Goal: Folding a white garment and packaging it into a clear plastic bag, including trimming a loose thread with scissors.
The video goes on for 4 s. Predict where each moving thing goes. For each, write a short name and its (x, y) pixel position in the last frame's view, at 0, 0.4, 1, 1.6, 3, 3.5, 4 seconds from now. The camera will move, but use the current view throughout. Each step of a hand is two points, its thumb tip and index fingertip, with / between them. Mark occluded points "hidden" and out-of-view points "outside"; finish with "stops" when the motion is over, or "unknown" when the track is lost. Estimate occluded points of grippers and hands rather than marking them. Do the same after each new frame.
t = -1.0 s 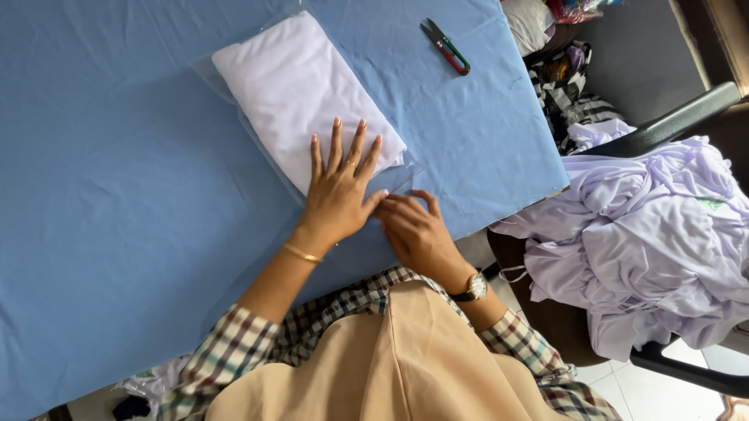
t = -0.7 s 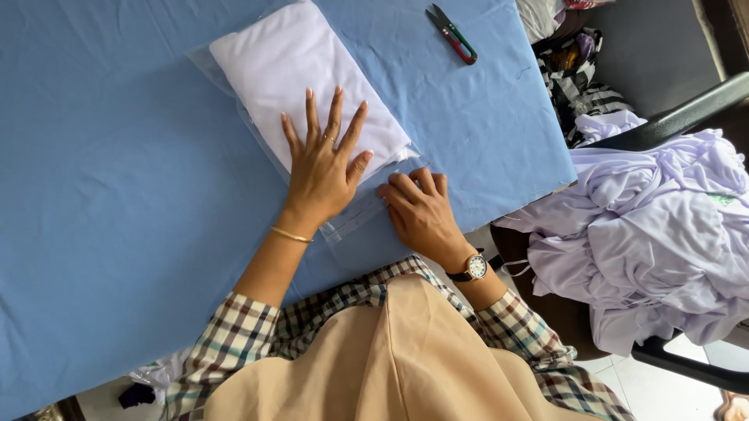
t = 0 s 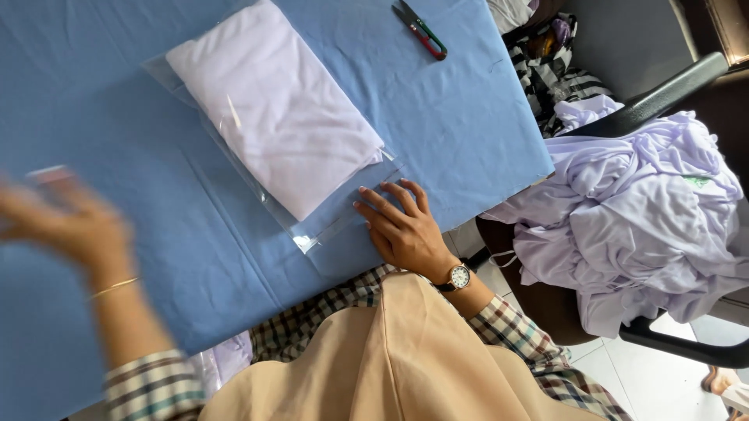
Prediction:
folded white garment in clear plastic bag: (275, 109) (275, 109) (278, 106) (276, 109) (287, 110) (285, 115) (287, 119)
left hand: (88, 187)/(29, 178) (37, 213)/(3, 201) (360, 158)/(360, 119) (360, 160)/(357, 120) (319, 262)/(321, 238) (285, 254)/(287, 248) (265, 230)/(264, 231)
right hand: (370, 218)/(355, 204) (369, 210)/(362, 202) (371, 219)/(359, 207) (354, 204)/(360, 209) (447, 278)/(444, 276) (399, 190)/(397, 193) (386, 175)/(389, 177)

